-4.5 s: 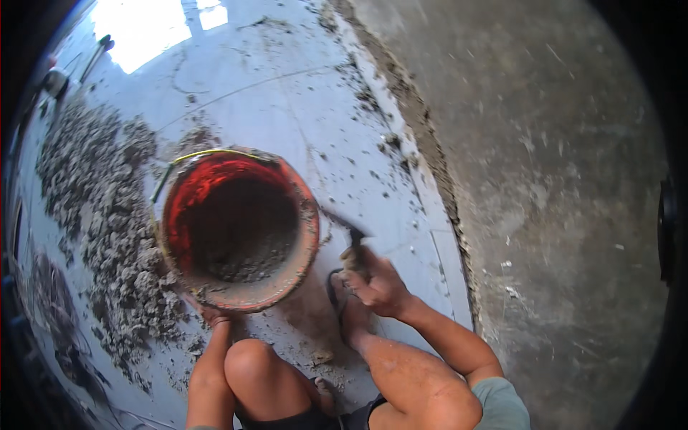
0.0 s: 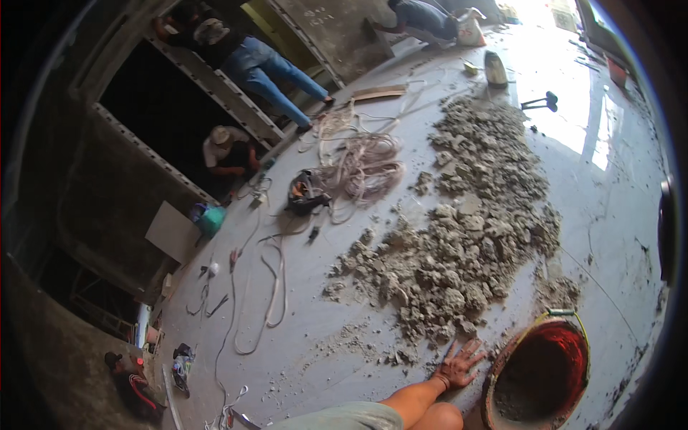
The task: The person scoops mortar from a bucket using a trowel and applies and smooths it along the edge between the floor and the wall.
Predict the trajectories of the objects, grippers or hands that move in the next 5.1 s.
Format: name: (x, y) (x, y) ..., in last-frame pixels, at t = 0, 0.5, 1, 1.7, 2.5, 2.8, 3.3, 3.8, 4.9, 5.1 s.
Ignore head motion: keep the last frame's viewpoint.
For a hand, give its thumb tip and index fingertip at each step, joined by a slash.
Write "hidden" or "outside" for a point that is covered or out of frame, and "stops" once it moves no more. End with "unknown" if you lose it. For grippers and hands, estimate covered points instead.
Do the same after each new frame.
orange mortar bucket with yellow handle: (537, 376) (537, 376) (537, 376) (537, 376) (537, 376) (537, 376) (537, 376) (537, 376) (423, 410) (406, 405)
steel trowel with wooden handle: hidden outside outside outside outside outside outside (593, 409) (510, 378) (500, 373)
left hand: (473, 373)/(484, 349) (471, 371)/(482, 350) (477, 372)/(485, 349) (467, 378)/(478, 355) (462, 364)/(471, 340) (462, 363)/(470, 339) (449, 352)/(458, 332) (484, 336)/(483, 332) (382, 383)/(380, 396) (362, 376)/(362, 392)

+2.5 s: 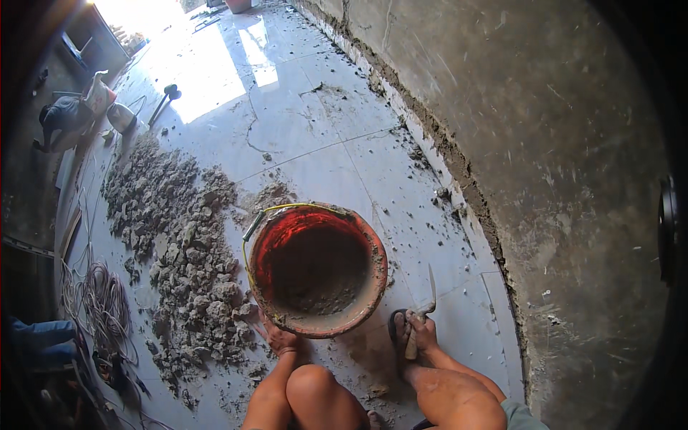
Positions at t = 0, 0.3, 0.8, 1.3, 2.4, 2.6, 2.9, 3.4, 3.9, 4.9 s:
orange mortar bucket with yellow handle: (317, 270) (317, 270) (317, 270) (317, 270) (299, 383) (292, 394) (264, 418) (255, 414) (257, 416) outside
steel trowel with wooden handle: (428, 309) (429, 307) (428, 276) (404, 205) (302, 296) (294, 303) (223, 334) (198, 336) (207, 348) outside
left hand: (291, 322)/(270, 307) (291, 322)/(269, 308) (279, 328)/(261, 315) (257, 302)/(257, 299) (260, 409)/(283, 410) (250, 421)/(275, 422) outside outside outside outside/(345, 422)
right hand: (410, 317)/(408, 318) (410, 318)/(409, 316) (407, 291)/(404, 289) (398, 225)/(381, 220) (317, 310)/(314, 308) (303, 311)/(307, 313) (234, 339)/(235, 337) (210, 335)/(217, 338) (217, 345)/(223, 348) outside

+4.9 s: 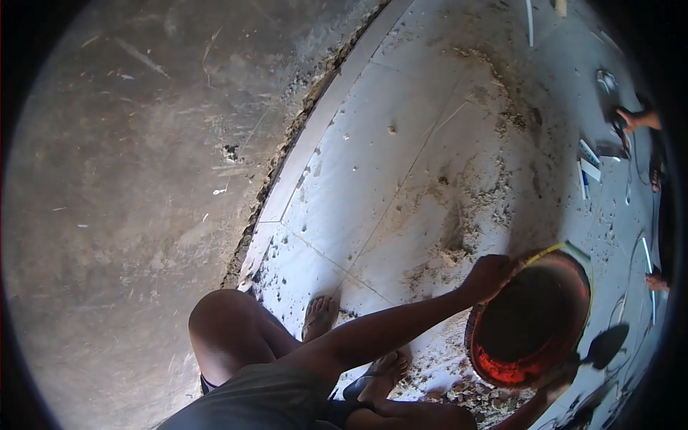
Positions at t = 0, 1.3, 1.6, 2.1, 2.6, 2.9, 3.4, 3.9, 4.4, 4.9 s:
orange mortar bucket with yellow handle: (529, 319) (490, 231) stops
steel trowel with wooden handle: (586, 360) (594, 254) (554, 242) (484, 234) (509, 254) (492, 243) (479, 269) (487, 289) (355, 288) (336, 297)
left hand: (519, 265)/(505, 277) (386, 290)/(363, 247) (377, 297)/(355, 247) (374, 291)/(351, 242) (377, 289)/(353, 240) (379, 293)/(356, 245) (377, 290)/(354, 241) (369, 293)/(373, 246) (312, 318)/(318, 299) (308, 322)/(314, 305)
right hand: (567, 355)/(566, 347) (575, 256)/(578, 255) (544, 279)/(551, 281) (471, 264)/(477, 257) (508, 279)/(516, 274) (479, 260)/(487, 278) (477, 273)/(477, 287) (490, 282)/(478, 283) (360, 297)/(347, 287) (315, 297)/(332, 283)

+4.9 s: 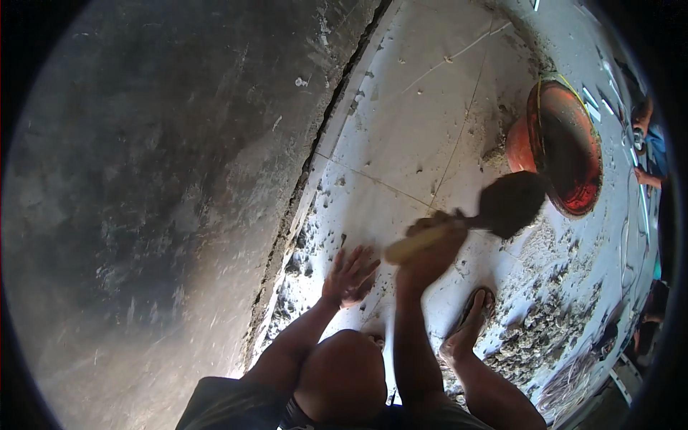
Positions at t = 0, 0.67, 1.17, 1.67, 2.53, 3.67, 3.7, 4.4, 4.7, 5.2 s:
steel trowel with wooden handle: (473, 223) (370, 186) (350, 182) (478, 212) (339, 210) (351, 181) (347, 179) (342, 202) (328, 203) (378, 181)
left hand: (368, 287)/(375, 262) (369, 289)/(375, 266) (368, 286)/(372, 266) (369, 289)/(377, 264) (346, 264)/(365, 250) (362, 284)/(368, 264) (362, 284)/(368, 264) (381, 287)/(387, 265) (369, 286)/(374, 265) (367, 289)/(372, 268)
right hand: (451, 229)/(452, 210) (361, 188)/(358, 197) (351, 181)/(337, 187) (468, 223)/(454, 201) (340, 213)/(331, 216) (342, 180)/(337, 186) (341, 176)/(336, 183) (342, 208)/(329, 216) (331, 209)/(314, 217) (395, 198)/(362, 192)

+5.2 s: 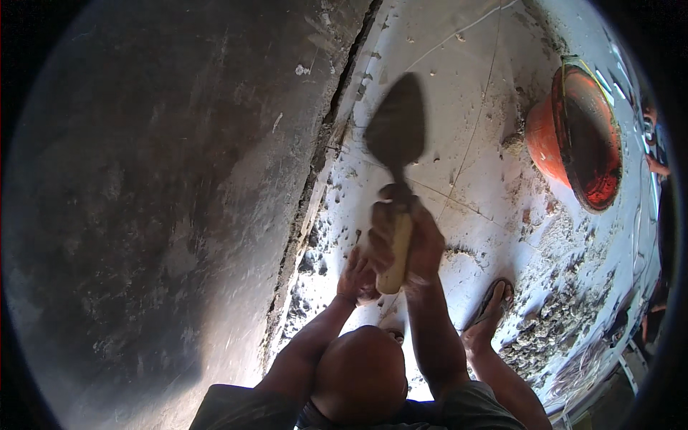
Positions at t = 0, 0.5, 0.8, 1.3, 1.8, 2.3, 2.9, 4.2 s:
steel trowel with wooden handle: (399, 181) (359, 205) (383, 199) (311, 217) (322, 226) (327, 220) (316, 240) (615, 170)
left hand: (382, 283)/(387, 261) (367, 262)/(387, 248) (383, 273)/(382, 250) (386, 280)/(393, 259) (386, 282)/(389, 258) (384, 280)/(391, 258) (381, 280)/(390, 258) (378, 276)/(386, 257)
right hand: (418, 199)/(381, 193) (360, 222)/(356, 212) (376, 213)/(375, 208) (328, 229)/(311, 238) (335, 240)/(327, 248) (336, 226)/(331, 234) (332, 247)/(320, 257) (612, 171)/(619, 173)

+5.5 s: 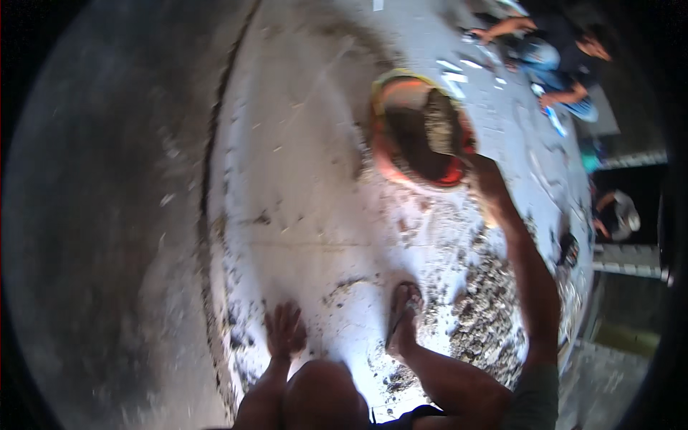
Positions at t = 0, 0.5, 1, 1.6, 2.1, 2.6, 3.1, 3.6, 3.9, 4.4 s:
steel trowel with wooden handle: (456, 155) (332, 214) (278, 222) (256, 255) (238, 229) (230, 202) (319, 194) (256, 238) (245, 246) (237, 235)
right hand: (465, 151)/(462, 167) (344, 218)/(326, 220) (255, 241)/(260, 233) (247, 264)/(248, 264) (235, 236)/(235, 240) (235, 211)/(227, 214) (313, 209)/(309, 190) (250, 252)/(248, 245) (242, 255)/(242, 258) (231, 251)/(235, 244)

